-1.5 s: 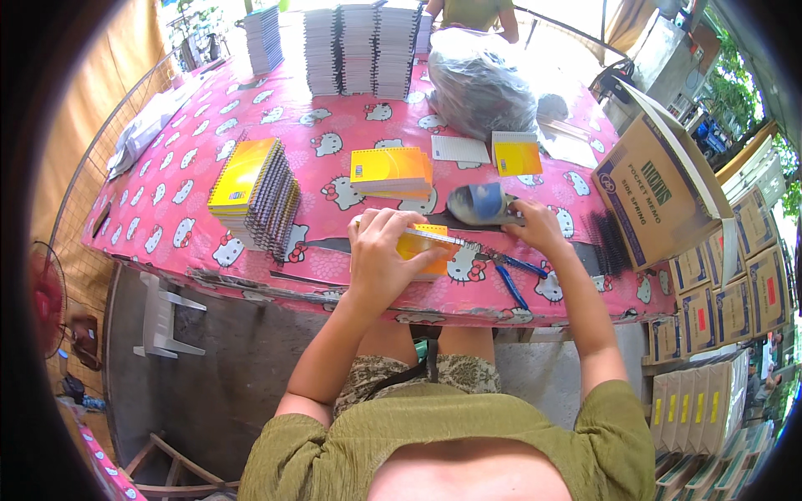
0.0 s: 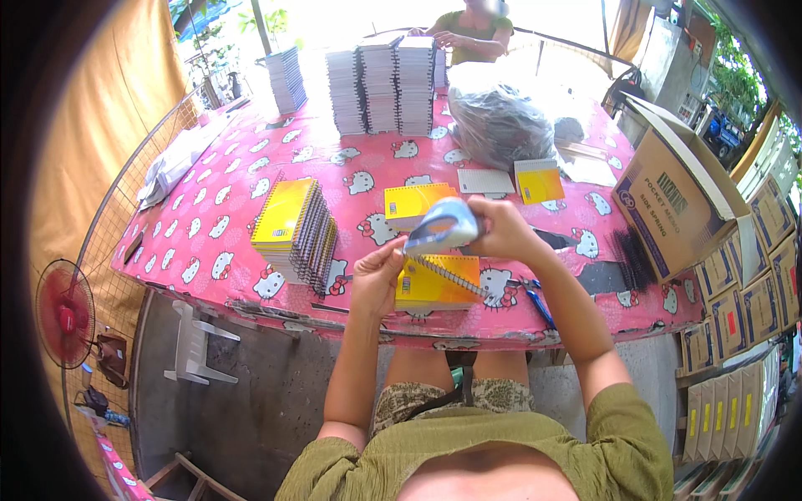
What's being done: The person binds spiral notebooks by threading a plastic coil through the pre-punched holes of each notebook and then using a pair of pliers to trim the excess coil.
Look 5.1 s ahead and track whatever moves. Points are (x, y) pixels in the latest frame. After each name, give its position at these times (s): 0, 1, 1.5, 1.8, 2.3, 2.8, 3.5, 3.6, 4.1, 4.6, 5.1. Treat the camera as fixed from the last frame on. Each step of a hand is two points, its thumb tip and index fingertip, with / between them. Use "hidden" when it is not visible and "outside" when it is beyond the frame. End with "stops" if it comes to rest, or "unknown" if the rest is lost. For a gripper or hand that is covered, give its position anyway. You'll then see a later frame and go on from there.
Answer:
blue and grey slide sandal: (445, 228) (510, 233) stops
blue-handled pliers: (534, 294) (528, 309) (490, 319) (489, 322) (540, 286) (565, 281) stops
yellow pocket notebook: (439, 278) (458, 275) (459, 270) (458, 272) (353, 234) (281, 216) (284, 208) stops
yellow pocket notebook: (420, 291) (420, 291) (420, 291) (420, 291) (420, 291) (420, 291) (420, 291) (420, 291) (441, 272) (450, 262) (446, 262)
black spiral coil: (449, 276) (472, 282) (477, 273) (476, 274) hidden hidden hidden hidden hidden hidden hidden
left hand: (398, 253)/(401, 240) (456, 311)/(453, 300) (453, 309)/(456, 297) (452, 309)/(453, 298) (308, 231)/(301, 216) (298, 177)/(303, 176) (414, 210)/(416, 189) (438, 240)/(440, 220) (451, 255)/(450, 242) (463, 265)/(459, 255) (464, 267)/(459, 254)
right hand: (477, 234)/(469, 208) (520, 324)/(530, 298) (486, 340)/(497, 308) (487, 336)/(492, 316) (534, 293)/(549, 274) (510, 228)/(521, 209) (617, 229)/(620, 223) (610, 224)/(612, 216) (501, 267)/(502, 251) (490, 263)/(492, 251) (489, 267)/(490, 251)

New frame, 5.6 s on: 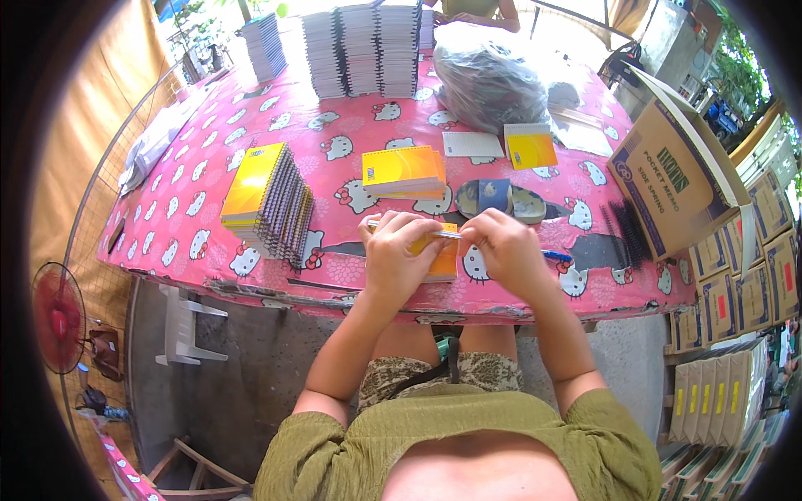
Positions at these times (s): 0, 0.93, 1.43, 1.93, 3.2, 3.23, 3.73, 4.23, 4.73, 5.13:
blue and grey slide sandal: (499, 199) (565, 193) (518, 190) (446, 194) (524, 205) stops
blue-handled pliers: (555, 257) (555, 257) (555, 257) (555, 257) (462, 297) (461, 301) (519, 260) stops
yellow pocket notebook: (420, 238) (430, 234) (436, 239) (432, 243) (427, 243) (428, 242) (256, 171) (250, 178) stops
yellow pocket notebook: (436, 266) (436, 266) (436, 266) (436, 266) (436, 266) (436, 266) (436, 266) (436, 266) (420, 248) (428, 245)
black spiral coil: (466, 234) (479, 235) (456, 229) (440, 231) (451, 246) (451, 244) hidden hidden hidden hidden
black spiral coil: hidden hidden hidden hidden hidden hidden hidden hidden (615, 212) (519, 223)
left hand: (443, 242)/(436, 227) (456, 239)/(441, 220) (428, 234)/(406, 204) (397, 235)/(389, 212) (434, 272)/(433, 265) (433, 273)/(433, 267) (220, 180)/(217, 192) (223, 177)/(212, 170) (437, 226)/(433, 219) (439, 235)/(435, 229)
right hand: (476, 230)/(478, 216) (521, 205)/(519, 182) (496, 208)/(499, 187) (473, 208)/(470, 183) (476, 298)/(465, 297) (479, 294)/(461, 305) (517, 272)/(532, 251) (596, 228)/(605, 225) (609, 221)/(616, 218) (530, 228)/(528, 213)

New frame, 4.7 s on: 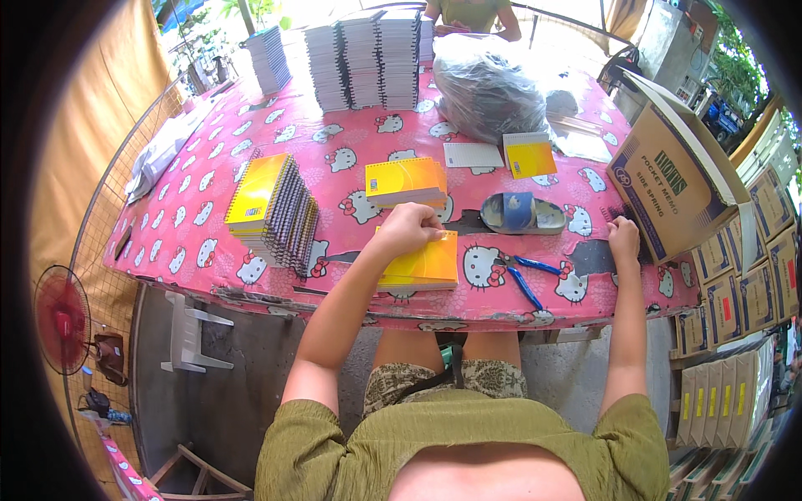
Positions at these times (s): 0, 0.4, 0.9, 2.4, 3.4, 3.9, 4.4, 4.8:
blue-handled pliers: (523, 272) (523, 272) (523, 272) (523, 272) (523, 272) (511, 279) (455, 304) (535, 265)
yellow pocket notebook: (421, 257) (428, 253) (427, 255) (428, 252) (426, 250) (420, 247) (422, 250) (402, 241)
black spiral coil: (614, 218) (518, 231) (487, 247) (463, 250) (431, 231) (439, 248) (442, 250) (426, 233)
left hand: (438, 235)/(434, 229) (439, 243)/(435, 237) (443, 253)/(439, 246) (455, 255)/(436, 228) (399, 242)/(389, 228) (434, 278)/(424, 268) (430, 280)/(426, 272) (419, 253)/(416, 241)
right hand: (609, 227)/(616, 223) (528, 235)/(526, 220) (479, 255)/(479, 242) (505, 247)/(493, 223) (535, 222)/(544, 203) (510, 294)/(519, 269) (476, 301)/(458, 309) (502, 267)/(512, 227)

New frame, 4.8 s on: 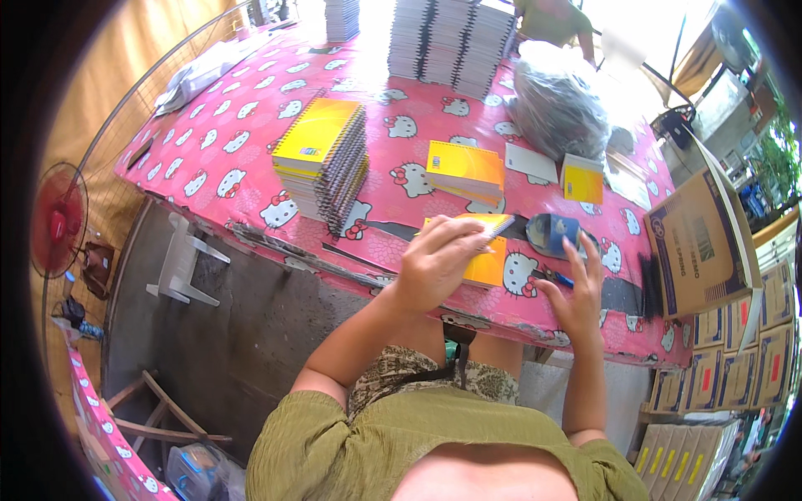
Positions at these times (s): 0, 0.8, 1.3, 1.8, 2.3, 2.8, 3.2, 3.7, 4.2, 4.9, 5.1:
blue and grey slide sandal: (559, 237) (559, 237) (559, 237) (559, 237) (559, 237) (559, 237) (559, 237) (593, 226) (580, 233) (542, 212) (520, 204)
yellow pocket notebook: (474, 230) (323, 135) (317, 131) stops
yellow pocket notebook: (482, 263) (482, 263) (482, 263) (467, 253) (480, 247) (474, 245) (470, 245) (477, 249) (473, 250) (478, 251) (481, 250)
black spiral coil: (499, 229) (346, 146) (342, 136) stops
black spiral coil: hidden hidden hidden (645, 265) (536, 253) (525, 254) (512, 255) (520, 261) (511, 258) (500, 241) (493, 242)
left hand: (480, 246)/(485, 234) (271, 151)/(284, 150) (297, 197)/(307, 164) (489, 236)/(484, 230) (501, 250)/(498, 238) (498, 248)/(498, 237) (491, 256)/(495, 239) (498, 259)/(489, 239) (496, 259)/(487, 233) (458, 232)/(446, 208) (444, 234)/(442, 213)
right hand: (542, 281)/(564, 246) (360, 91)/(350, 101) (590, 182)/(603, 181) (635, 266)/(641, 261) (531, 261)/(535, 243) (523, 258)/(524, 248) (542, 243)/(546, 226) (574, 245)/(583, 224) (554, 254)/(555, 228) (514, 233)/(515, 207) (509, 224)/(510, 196)

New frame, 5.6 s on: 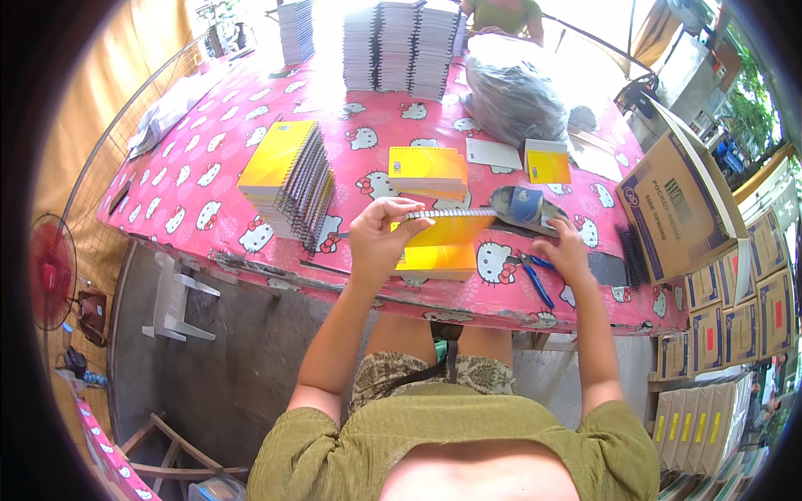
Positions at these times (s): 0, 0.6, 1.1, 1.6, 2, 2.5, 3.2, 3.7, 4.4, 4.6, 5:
blue and grey slide sandal: (526, 210) (535, 208) (535, 208) (535, 208) (535, 208) (535, 208) (535, 208) (535, 208) (535, 208) (529, 206) (501, 210)
blue-handled pliers: (533, 271) (483, 292) (507, 269) (529, 267) stops
yellow pocket notebook: (445, 232) (435, 239) (416, 200) (270, 155) stops
yellow pocket notebook: (435, 258) (435, 258) (435, 258) (435, 258) (435, 258) (437, 245) (454, 234) (446, 230) (442, 239) (446, 239) (454, 241)
black spiral coil: (451, 213) (458, 242) (415, 187) hidden hidden hidden hidden hidden hidden hidden hidden
black spiral coil: hidden hidden hidden hidden hidden (612, 234) (503, 230) (483, 230) (480, 244) (477, 244) (477, 236)
left hand: (424, 221)/(413, 213) (445, 277)/(442, 267) (386, 216)/(372, 226) (226, 165)/(223, 171) (238, 171)/(226, 166) (447, 228)/(443, 214) (466, 233)/(459, 228) (459, 234)/(455, 223) (459, 248)/(455, 230) (463, 248)/(452, 226) (469, 248)/(453, 218)
right hand: (536, 243)/(551, 218) (481, 312)/(489, 279) (501, 279)/(499, 262) (521, 280)/(540, 258) (613, 241)/(624, 236) (612, 230)/(614, 228) (493, 230)/(494, 215) (476, 237)/(482, 219) (511, 222)/(515, 209) (546, 233)/(555, 214) (506, 227)/(505, 206)

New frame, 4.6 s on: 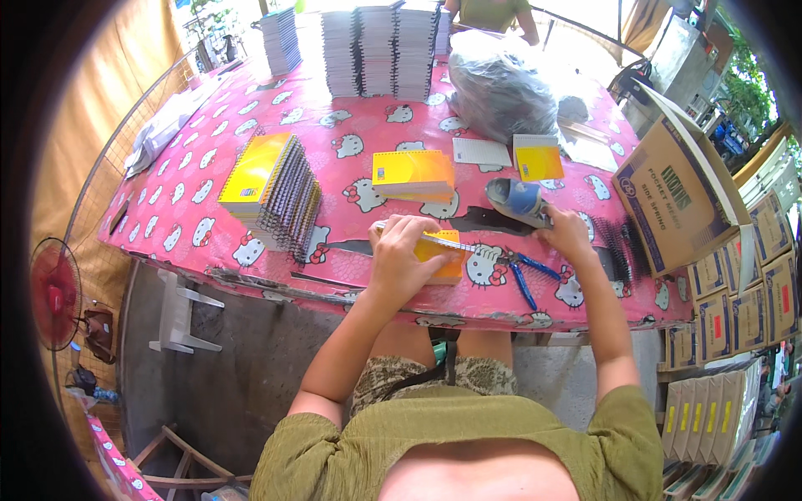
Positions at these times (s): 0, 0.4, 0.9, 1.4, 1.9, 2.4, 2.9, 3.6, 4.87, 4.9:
blue and grey slide sandal: (519, 203) (485, 211) (474, 198) (489, 194) (520, 213) stops
blue-handled pliers: (523, 269) (523, 269) (523, 269) (523, 269) (517, 274) (473, 307) (481, 307) (471, 311) (549, 278) (549, 278)
yellow pocket notebook: (426, 245) (435, 246) (435, 251) (432, 248) (423, 246) (429, 251) (430, 248) (436, 257) (269, 114) (260, 120)
black spiral coil: (464, 247) (463, 239) (447, 238) (435, 238) (448, 253) (445, 258) (449, 253) (453, 265) (305, 131) (291, 138)
left hand: (449, 252)/(436, 231) (456, 251)/(437, 222) (414, 234)/(401, 215) (392, 241)/(390, 222) (427, 285)/(436, 278) (432, 278)/(426, 271) (434, 284)/(430, 276) (444, 288)/(432, 285) (188, 213)/(200, 193) (186, 207)/(203, 188)
right hand: (539, 229)/(548, 209) (495, 226)/(493, 205) (475, 224)/(464, 199) (512, 209)/(519, 192) (514, 291)/(533, 261) (475, 326)/(480, 295) (481, 327)/(488, 295) (472, 333)/(481, 300) (305, 110)/(308, 87) (291, 109)/(295, 95)

